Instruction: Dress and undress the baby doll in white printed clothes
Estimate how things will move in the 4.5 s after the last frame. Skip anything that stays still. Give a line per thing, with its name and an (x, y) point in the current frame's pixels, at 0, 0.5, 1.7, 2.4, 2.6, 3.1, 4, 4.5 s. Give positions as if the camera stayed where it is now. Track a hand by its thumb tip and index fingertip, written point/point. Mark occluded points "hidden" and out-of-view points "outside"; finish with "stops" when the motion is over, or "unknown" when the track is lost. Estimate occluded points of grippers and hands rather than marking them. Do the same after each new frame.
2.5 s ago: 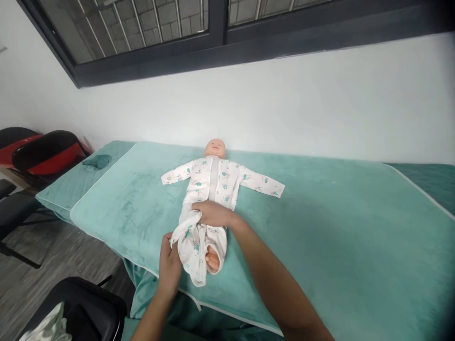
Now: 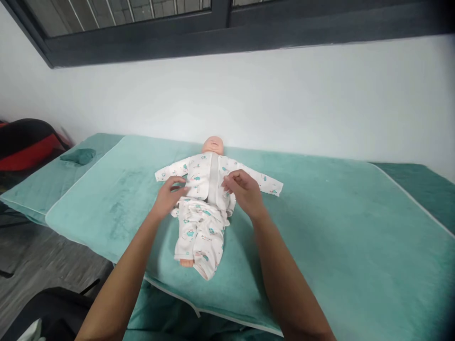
white printed baby pants: (200, 234) (200, 234) (201, 242) (205, 226) (206, 220) (205, 220) (203, 222) (203, 223)
left hand: (187, 190)/(186, 184) (184, 180)/(184, 183) (181, 211)/(186, 212) (187, 185)/(185, 186) (190, 177)/(187, 180) (189, 195)/(193, 190) (187, 186)/(184, 187) (185, 182)/(187, 179)
right hand: (223, 179)/(226, 183) (225, 177)/(228, 185) (227, 226)/(229, 225) (229, 191)/(225, 186) (230, 180)/(230, 178) (227, 192)/(230, 191) (227, 188)/(228, 185) (229, 182)/(229, 186)

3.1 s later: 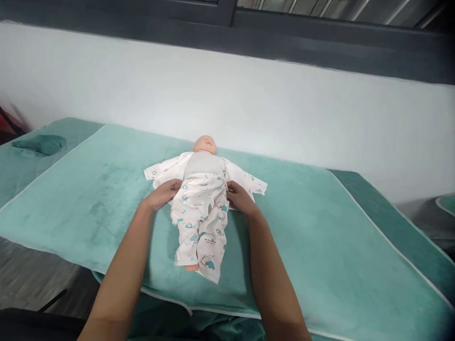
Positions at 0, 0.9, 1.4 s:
left hand: (184, 194)/(188, 189) (183, 185)/(179, 186) (181, 181)/(182, 177)
right hand: (221, 191)/(223, 191) (222, 188)/(223, 185) (224, 182)/(224, 186)

